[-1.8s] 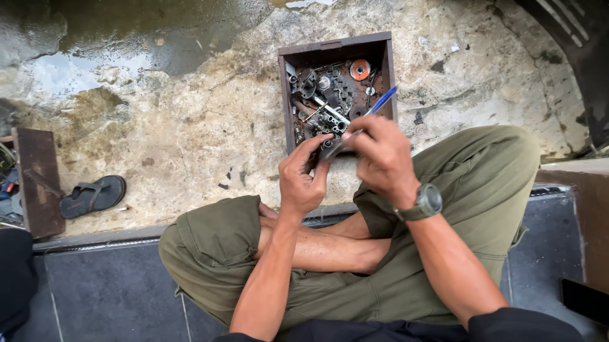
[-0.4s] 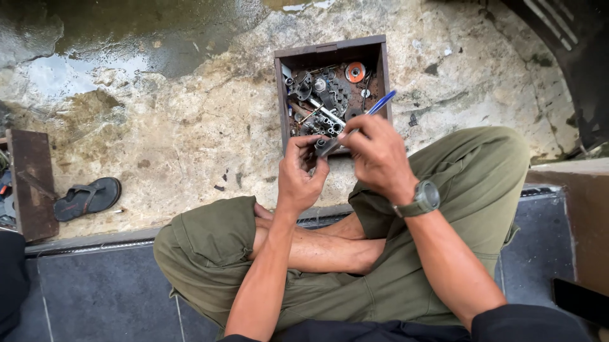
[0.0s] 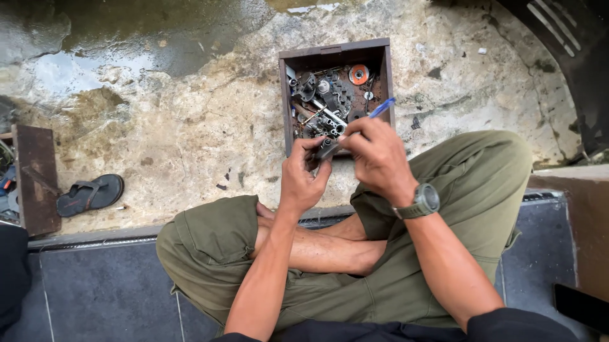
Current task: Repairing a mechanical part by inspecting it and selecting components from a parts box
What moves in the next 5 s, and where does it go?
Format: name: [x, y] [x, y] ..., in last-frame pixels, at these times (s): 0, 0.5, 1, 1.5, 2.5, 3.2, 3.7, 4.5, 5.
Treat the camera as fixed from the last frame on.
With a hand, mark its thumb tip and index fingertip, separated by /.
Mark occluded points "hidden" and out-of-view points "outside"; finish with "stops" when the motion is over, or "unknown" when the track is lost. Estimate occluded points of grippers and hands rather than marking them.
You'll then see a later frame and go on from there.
folded strip of dark sandpaper: [332, 148] [327, 149] [353, 127] [337, 142] [328, 147] [331, 147] [350, 127] [335, 141] [341, 129]
blue ballpoint pen: [379, 110] [376, 118] [409, 114] [388, 111] [378, 112] [380, 112] [402, 109] hidden hidden
right hand: [348, 137]/[347, 149] [344, 142]/[343, 151] [371, 124]/[370, 132] [351, 135]/[353, 143] [349, 138]/[346, 148] [349, 136]/[346, 148] [364, 123]/[365, 131] [346, 136]/[346, 139] [356, 126]/[353, 131]

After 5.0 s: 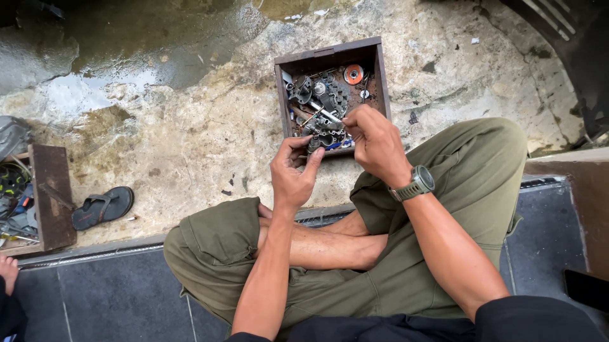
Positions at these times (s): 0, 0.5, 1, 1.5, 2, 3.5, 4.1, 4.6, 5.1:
spark plug: [313, 149] [312, 152] [309, 147] [310, 145] [307, 147] [299, 144] stops
folded strip of dark sandpaper: [335, 126] [330, 134] [335, 129] [334, 134] [328, 130] stops
left hand: [321, 150]/[310, 143] [326, 149]/[314, 142] [321, 149]/[309, 139] [319, 147]/[314, 136] [320, 146]/[310, 136] [309, 144]/[304, 131] [307, 141]/[302, 128] [310, 142]/[300, 131] [304, 141]/[302, 134]
right hand: [349, 123]/[347, 128] [346, 127]/[342, 136] [351, 123]/[345, 127] [346, 126]/[337, 129] [341, 132]/[340, 134] [335, 132]/[337, 138] [334, 133]/[332, 134] stops

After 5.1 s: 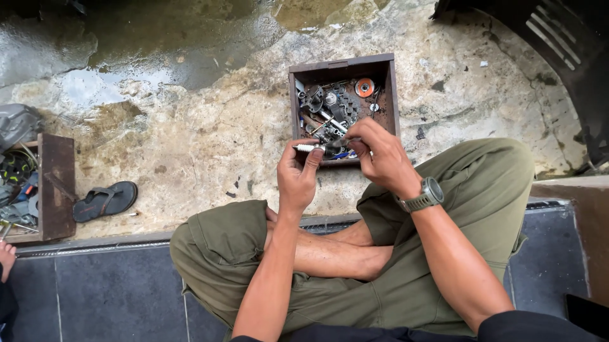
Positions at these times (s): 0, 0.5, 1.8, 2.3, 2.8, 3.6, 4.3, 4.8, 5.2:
spark plug: [311, 148] [307, 148] [315, 156] [324, 157] [332, 154] stops
left hand: [319, 148]/[317, 142] [311, 147]/[316, 144] [324, 155]/[321, 141] [331, 157]/[331, 142] stops

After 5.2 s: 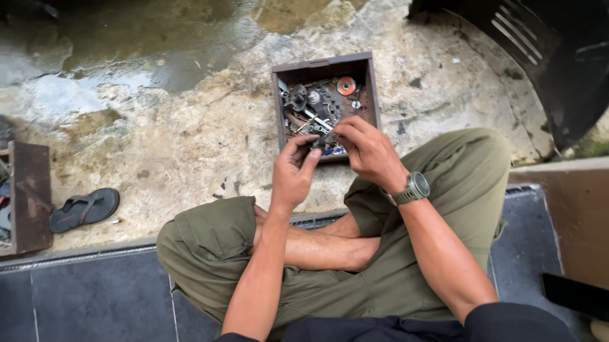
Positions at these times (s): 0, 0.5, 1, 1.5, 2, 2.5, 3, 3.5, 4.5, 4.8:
folded strip of dark sandpaper: [327, 139] [325, 137] [327, 132] [324, 137] [329, 138] [338, 124] [328, 133] [335, 126] [353, 112] [340, 123]
left hand: [319, 151]/[317, 135] [313, 148]/[313, 135] [312, 148]/[309, 134] [319, 148]/[314, 128] [329, 155]/[322, 131] [331, 157]/[323, 130] [332, 152]/[322, 129] [332, 150]/[318, 122] [321, 146]/[305, 118] [326, 150]/[303, 122]
right hand: [336, 136]/[332, 134] [337, 133]/[331, 131] [336, 130]/[331, 128] [334, 138]/[327, 136] [342, 137]/[331, 135] [353, 126]/[340, 123] [337, 133]/[335, 125] [344, 126]/[344, 122] [368, 112]/[362, 110] [348, 125]/[346, 121]

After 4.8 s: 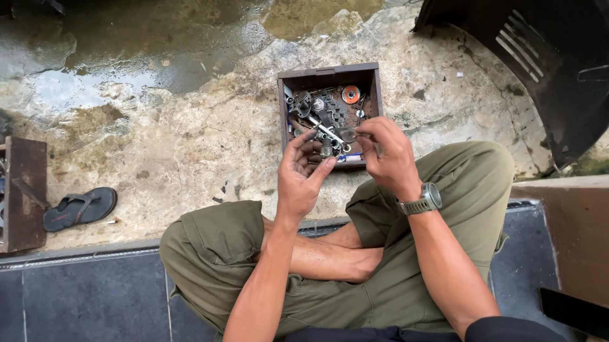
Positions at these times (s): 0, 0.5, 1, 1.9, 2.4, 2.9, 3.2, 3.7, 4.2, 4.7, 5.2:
spark plug: [325, 151] [326, 152] [324, 146] [324, 143] [346, 127] [344, 130] hidden hidden hidden hidden hidden
folded strip of dark sandpaper: [348, 135] [335, 147] [340, 135] [344, 128] [357, 111] [340, 120] [344, 129] [331, 134] [345, 121] [332, 133] [333, 132]
left hand: [334, 161]/[312, 132] [338, 162]/[318, 135] [329, 156]/[313, 131] [330, 147]/[317, 136] [293, 134]/[301, 134] [273, 133]/[276, 126] [274, 132]/[277, 126] [273, 131]/[277, 127] stops
right hand: [357, 137]/[355, 133] [344, 145]/[339, 144] [351, 133]/[347, 133] [345, 143]/[346, 135] [360, 130]/[362, 124] [343, 131]/[347, 125] [353, 137]/[350, 134] [333, 146]/[338, 139] [346, 131]/[346, 123] [338, 145]/[341, 141] [337, 145]/[341, 137]

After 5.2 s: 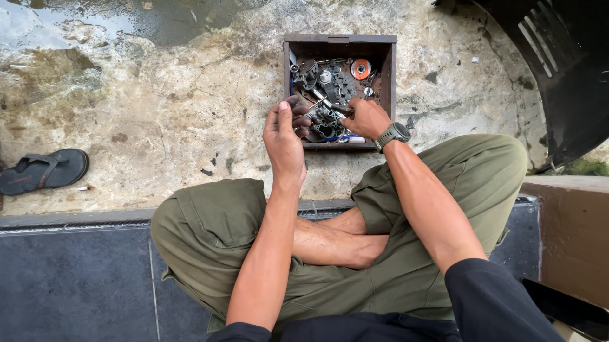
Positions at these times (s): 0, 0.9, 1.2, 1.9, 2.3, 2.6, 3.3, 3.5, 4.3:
folded strip of dark sandpaper: [343, 109] [346, 104] [347, 97] [339, 89] [339, 87] [338, 87] [369, 58] [335, 66] [327, 58]
blue ballpoint pen: hidden hidden hidden [359, 132] [360, 132] [359, 132] hidden hidden [345, 119]
left hand: [284, 105]/[295, 98] [274, 105]/[287, 98] [269, 107]/[284, 99] [266, 106]/[283, 98] [265, 104]/[282, 97] [265, 104]/[282, 96] [283, 108]/[281, 92] [281, 109]/[288, 99] [275, 106]/[285, 100]
right hand: [346, 124]/[350, 116] [344, 120]/[353, 113] [347, 111]/[354, 106] [347, 101]/[347, 100] [347, 97]/[344, 94] [346, 100]/[346, 98] [373, 75]/[369, 77] [335, 89]/[338, 87] [321, 73]/[324, 83]

